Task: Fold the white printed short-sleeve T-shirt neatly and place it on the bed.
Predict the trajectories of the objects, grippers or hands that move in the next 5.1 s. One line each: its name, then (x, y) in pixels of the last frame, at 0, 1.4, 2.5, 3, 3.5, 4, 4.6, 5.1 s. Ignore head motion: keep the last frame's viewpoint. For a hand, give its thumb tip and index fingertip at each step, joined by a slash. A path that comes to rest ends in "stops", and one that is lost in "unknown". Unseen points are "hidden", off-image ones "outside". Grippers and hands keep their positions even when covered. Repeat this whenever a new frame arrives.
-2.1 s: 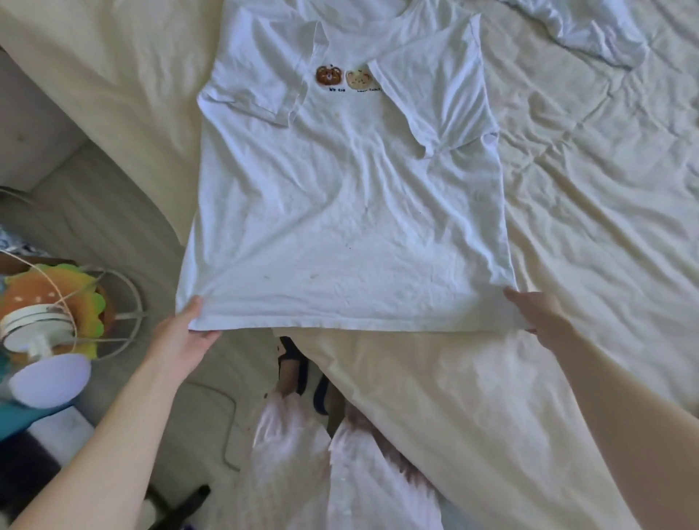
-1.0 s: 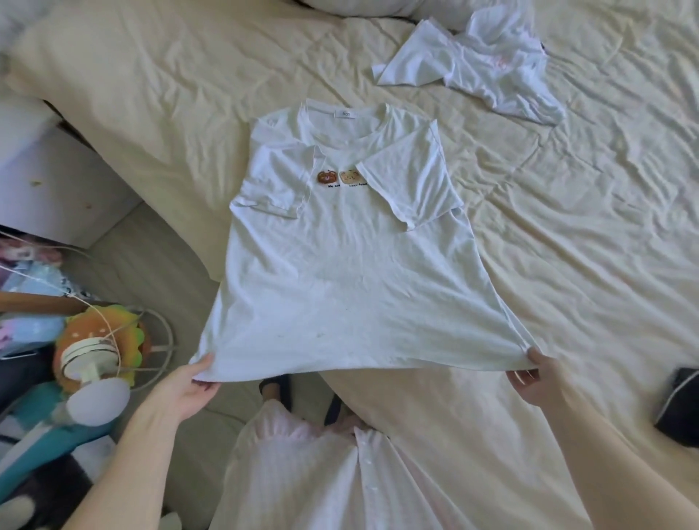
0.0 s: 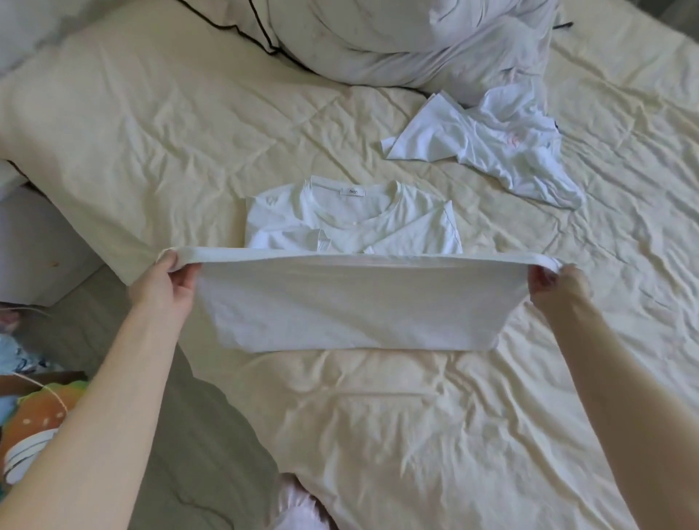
white T-shirt with cartoon bear print: (360, 279) (350, 249) (349, 247) (348, 246) (346, 246) (355, 240) (420, 248) (423, 251)
left hand: (180, 254)/(177, 254) (315, 224)/(321, 218) (229, 300)/(222, 303) (218, 305)/(222, 304) (226, 308)/(229, 311) (261, 259)/(251, 260) (411, 314)/(424, 284) (372, 319)/(382, 292)
right hand: (563, 272)/(559, 268) (363, 227)/(358, 210) (468, 297)/(486, 297) (491, 304)/(500, 301) (397, 305)/(412, 281) (358, 311)/(363, 294) (473, 287)/(473, 293) (494, 290)/(492, 291)

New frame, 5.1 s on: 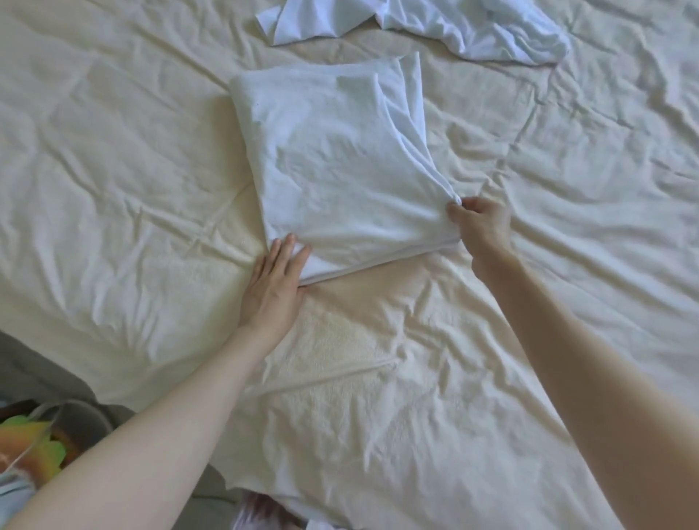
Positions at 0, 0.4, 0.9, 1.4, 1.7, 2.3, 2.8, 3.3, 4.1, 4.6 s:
white T-shirt with cartoon bear print: (339, 169) (343, 193) (348, 375) (338, 319) (337, 316) (345, 316) (342, 319) (340, 420) outside hidden
left hand: (297, 281)/(302, 242) (270, 292)/(290, 271) (264, 456)/(255, 475) (242, 283)/(232, 292) (256, 303)/(242, 306) (249, 308)/(238, 312) (255, 322)/(248, 309) (218, 393)/(206, 372) outside outside
right hand: (451, 204)/(447, 207) (443, 255)/(450, 256) (469, 466)/(484, 478) (440, 275)/(433, 271) (356, 332)/(361, 293) (431, 296)/(436, 303) (421, 302)/(421, 295) (452, 404)/(448, 384) outside unknown

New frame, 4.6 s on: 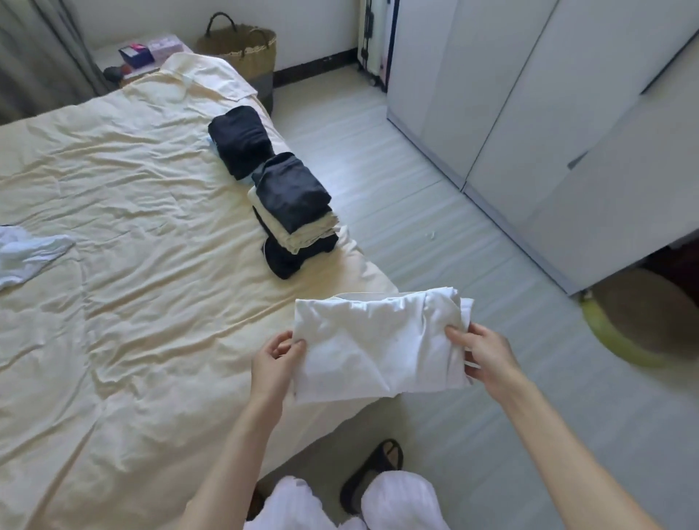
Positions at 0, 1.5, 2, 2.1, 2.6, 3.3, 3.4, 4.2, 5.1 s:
white T-shirt with cartoon bear print: (380, 345) (415, 103) (304, 82) (283, 86) (232, 124) (230, 130) (230, 130) (230, 130) hidden
left hand: (303, 342)/(301, 334) (393, 130)/(390, 127) (299, 108)/(296, 109) (279, 108)/(278, 109) (232, 140)/(231, 139) (249, 130)/(225, 129) (247, 125)/(224, 123) (347, 253)/(325, 267) outside
right hand: (445, 331)/(444, 328) (429, 61)/(426, 63) (296, 40)/(295, 42) (271, 43)/(270, 46) (212, 91)/(211, 94) (236, 119)/(223, 114) (239, 115)/(222, 107) (338, 214)/(304, 216) outside

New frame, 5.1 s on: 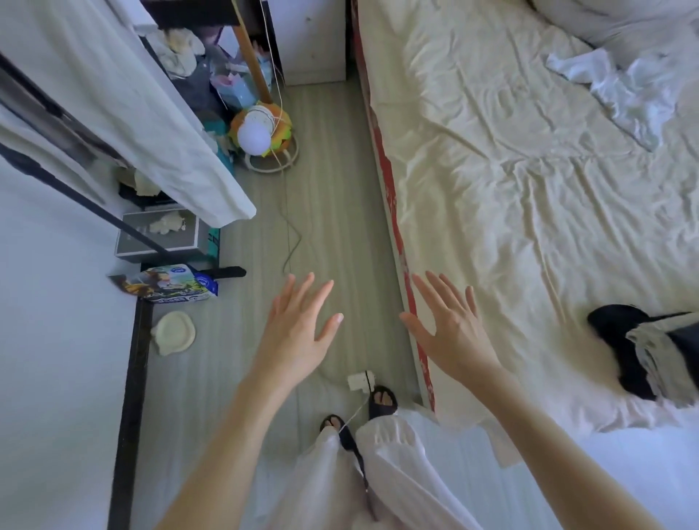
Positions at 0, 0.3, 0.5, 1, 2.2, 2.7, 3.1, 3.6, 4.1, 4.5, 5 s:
white T-shirt with pink lettering: (623, 90) (623, 90) (623, 90) (623, 90) (623, 90) (623, 90) (562, 85) (518, 99) (538, 67) outside outside
left hand: (338, 311)/(329, 273) (359, 234)/(352, 203) (383, 156)/(376, 129) (403, 40)/(400, 21) (489, 85)/(505, 77) (481, 105)/(497, 94) (496, 84)/(507, 83) (493, 111)/(490, 120) (533, 60)/(553, 57) outside outside
right hand: (404, 311)/(415, 267) (422, 232)/(436, 196) (450, 163)/(466, 133) (473, 46)/(489, 22) (565, 96)/(580, 94) (606, 111)/(606, 119) (517, 113)/(520, 107) (527, 116)/(531, 116) (549, 79)/(547, 79) outside outside

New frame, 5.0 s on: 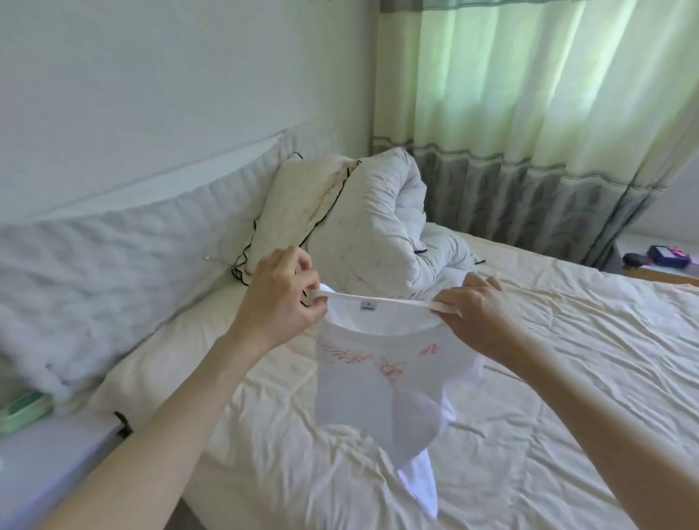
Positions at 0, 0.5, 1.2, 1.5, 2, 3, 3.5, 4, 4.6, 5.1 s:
white T-shirt with pink lettering: (388, 377) (301, 399) (300, 429) (304, 444) outside (343, 435) (342, 447) (342, 443) (332, 434) (332, 433)
left hand: (314, 301)/(304, 297) (235, 319)/(230, 322) (198, 374)/(203, 366) (208, 393)/(180, 416) (234, 489)/(227, 494) (295, 363)/(289, 365) (275, 387)/(275, 383) (276, 397)/(273, 401) (260, 399)/(255, 398) (279, 423)/(278, 423)
right hand: (443, 311)/(446, 317) (384, 298)/(373, 305) (369, 321)/(369, 329) (385, 355)/(388, 365) (436, 464)/(448, 490) (371, 358)/(381, 364) (351, 391)/(355, 377) (303, 451)/(307, 426) (283, 436)/(282, 418) (302, 384)/(306, 384)

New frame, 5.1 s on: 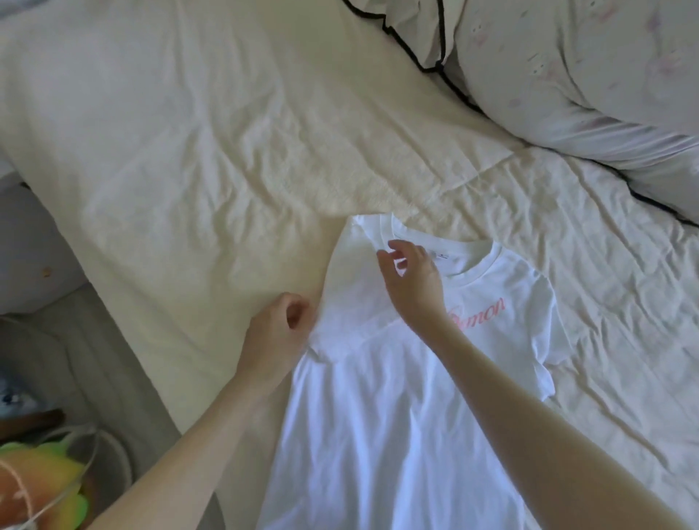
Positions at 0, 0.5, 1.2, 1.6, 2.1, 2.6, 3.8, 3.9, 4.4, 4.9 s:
white T-shirt with pink lettering: (415, 377) (422, 381) (390, 392) (387, 389) (376, 385) (373, 385) (378, 385) (378, 385) (370, 388) (370, 388)
left hand: (311, 307)/(308, 304) (314, 327)/(301, 332) (433, 400)/(441, 336) (433, 392)/(437, 328) (425, 385)/(433, 329) (507, 278)/(487, 286) (529, 295)/(531, 272) (524, 296)/(520, 269) (502, 318)/(532, 300) (469, 375)/(487, 338)
right hand: (379, 251)/(383, 247) (357, 245)/(367, 231) (564, 383)/(545, 395) (609, 389)/(624, 380) (552, 378)/(559, 379) (492, 404)/(511, 389) (514, 387)/(511, 360) (503, 383)/(504, 355) (496, 387)/(501, 353) (485, 448)/(488, 407)

